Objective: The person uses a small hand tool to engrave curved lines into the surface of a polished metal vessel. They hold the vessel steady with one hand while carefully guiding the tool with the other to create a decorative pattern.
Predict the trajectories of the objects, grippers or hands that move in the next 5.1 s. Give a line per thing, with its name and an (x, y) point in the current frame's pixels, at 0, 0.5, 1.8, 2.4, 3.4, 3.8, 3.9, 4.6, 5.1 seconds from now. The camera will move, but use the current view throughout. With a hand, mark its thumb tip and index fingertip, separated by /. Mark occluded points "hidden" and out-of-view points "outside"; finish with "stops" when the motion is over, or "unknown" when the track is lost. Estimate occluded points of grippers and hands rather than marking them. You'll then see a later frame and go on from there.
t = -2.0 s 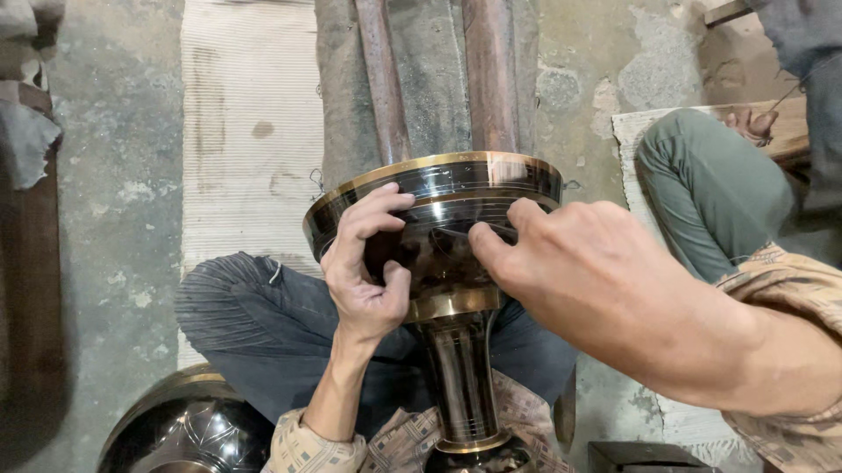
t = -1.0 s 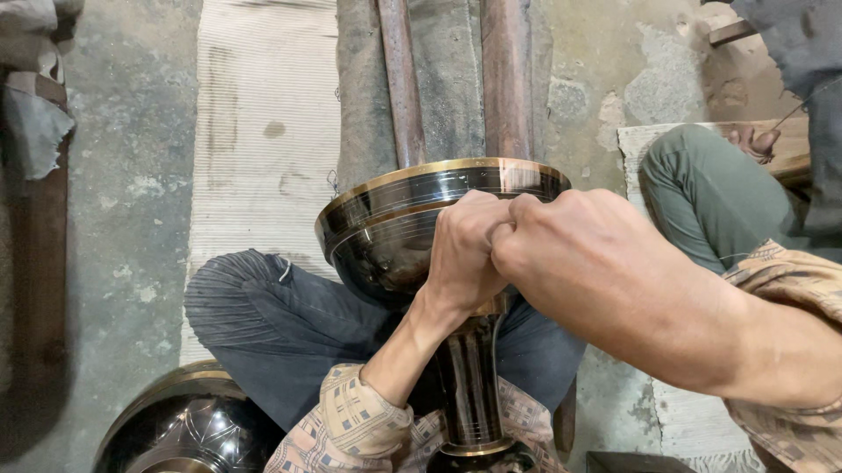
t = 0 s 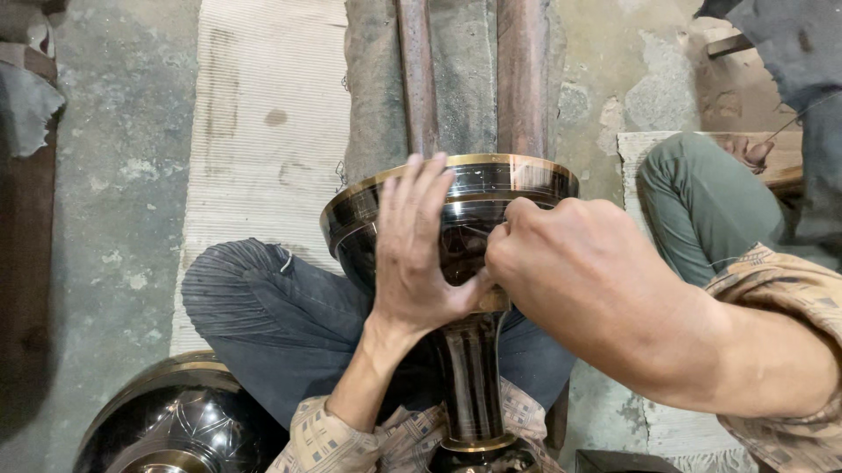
black and brass metal vessel: (459, 263) (458, 267) (459, 263) (462, 263) (479, 265) (475, 265) (473, 264) (471, 265) (466, 263)
thin two-pronged metal engraving tool: (479, 233) hidden (481, 233) (511, 250) (531, 248) (530, 235) (528, 235) (518, 217) hidden
left hand: (506, 260)/(450, 169) (539, 222)/(536, 196) (489, 264)/(414, 175) (489, 264)/(418, 176) (511, 284)/(493, 221) (497, 263)/(486, 250) (505, 264)/(500, 248) (515, 241)/(518, 226) (514, 240)/(513, 223)
right hand: (526, 268)/(526, 254) (546, 264)/(549, 256) (526, 269)/(523, 255) (551, 285)/(549, 273) (548, 292)/(570, 258) (558, 254)/(584, 238) (555, 254)/(583, 237) (553, 215)/(603, 227) (551, 208)/(603, 222)

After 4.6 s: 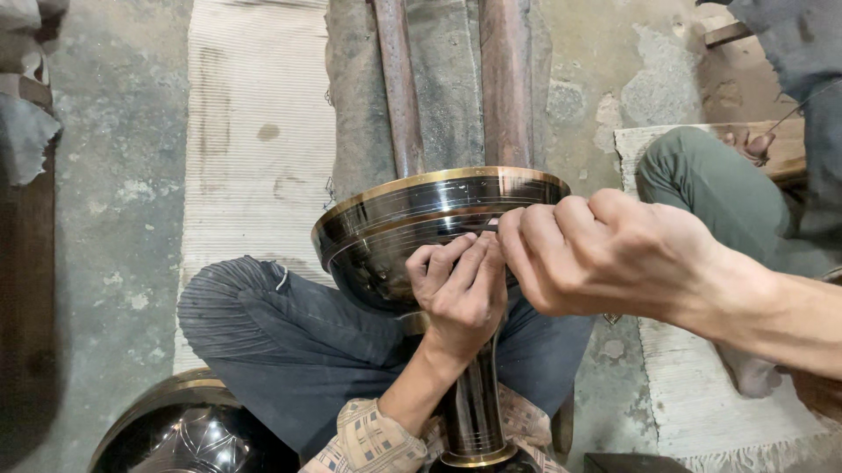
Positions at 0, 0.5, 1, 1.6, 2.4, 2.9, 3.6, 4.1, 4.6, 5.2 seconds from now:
black and brass metal vessel: (453, 273) (448, 272) (448, 272) (442, 273) (448, 272) (452, 270) (453, 268) (450, 270) (458, 266) (469, 265)
thin two-pronged metal engraving tool: (493, 225) hidden hidden hidden hidden (514, 260) (515, 258) (517, 254) hidden hidden
left hand: (496, 247)/(497, 232) (495, 246)/(492, 230) (460, 259)/(436, 244) (480, 243)/(455, 205) (495, 262)/(489, 240) (462, 283)/(448, 243) (461, 284)/(448, 244) (476, 286)/(462, 228) (481, 280)/(481, 223) (487, 285)/(467, 218)
right hand: (528, 222)/(579, 232) (524, 215)/(577, 227) (510, 236)/(559, 245) (508, 233)/(552, 246) (534, 225)/(544, 204) (592, 293)/(543, 265) (589, 287)/(559, 259) (575, 284)/(558, 261) (575, 260)/(593, 249) (566, 258)/(579, 239)

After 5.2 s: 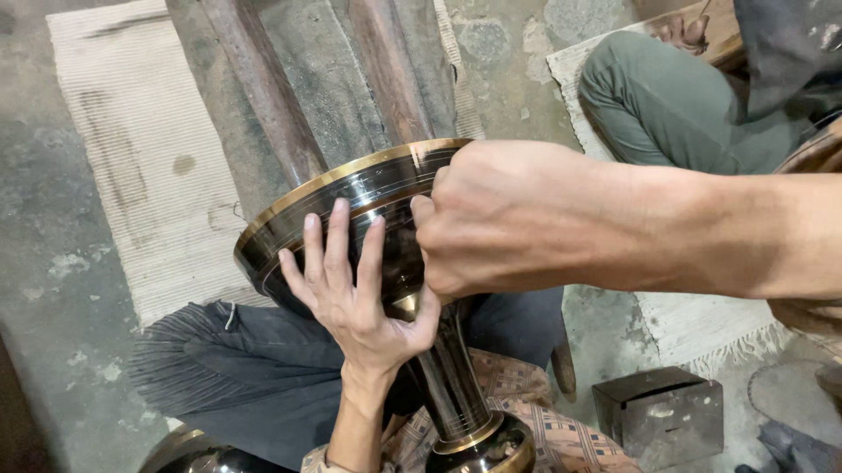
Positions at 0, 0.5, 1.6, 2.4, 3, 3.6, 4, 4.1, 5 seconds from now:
black and brass metal vessel: (401, 263) (391, 268) (379, 270) (375, 271) (369, 275) (373, 274) stops
left hand: (429, 276)/(383, 216) (424, 273)/(399, 266) (415, 236)/(413, 220) (412, 231)/(405, 216) (372, 272)/(312, 240) (399, 213)/(388, 194) (399, 215)/(388, 198) (399, 216)/(388, 197) (421, 239)/(288, 216)
right hand: (495, 232)/(503, 208) (485, 235)/(447, 214) (435, 206)/(402, 185) (428, 195)/(391, 176) (460, 226)/(419, 202) (444, 234)/(432, 218) (442, 237)/(432, 219) (453, 235)/(435, 221) (439, 236)/(444, 233)

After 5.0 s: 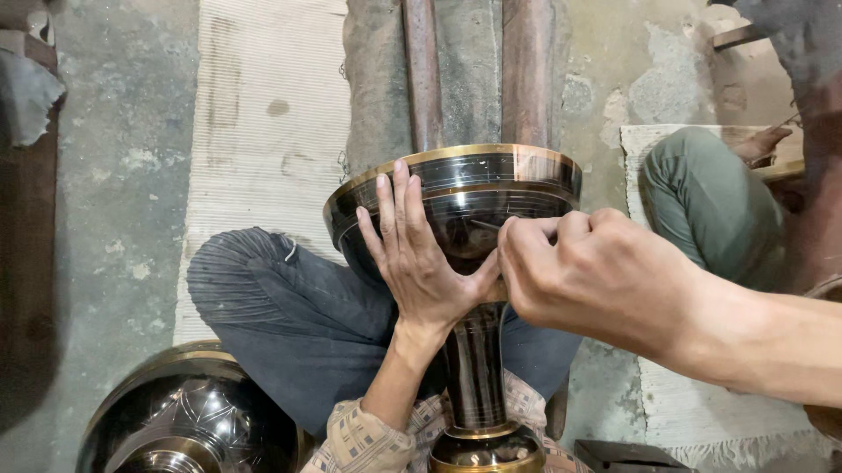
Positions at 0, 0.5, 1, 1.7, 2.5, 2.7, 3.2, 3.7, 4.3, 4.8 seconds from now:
thin two-pronged metal engraving tool: (492, 227) (498, 222) (512, 226) (530, 232) (524, 230) (523, 230) (525, 221) (500, 223) (487, 227) (508, 229)
left hand: (509, 239)/(410, 177) (501, 231)/(409, 174) (518, 211)/(476, 157) (517, 198)/(496, 164) (513, 196)/(494, 165) (514, 195)/(494, 165) (523, 255)/(442, 173) (508, 257)/(428, 179) (505, 251)/(426, 178) (468, 251)/(422, 168)
right hand: (551, 235)/(557, 233) (519, 249)/(548, 250) (563, 247)/(549, 236) (595, 266)/(590, 259) (586, 264)/(571, 254) (585, 263)/(571, 251) (588, 242)/(575, 235) (560, 257)/(551, 246) (547, 268)/(539, 259) (567, 276)/(553, 234)

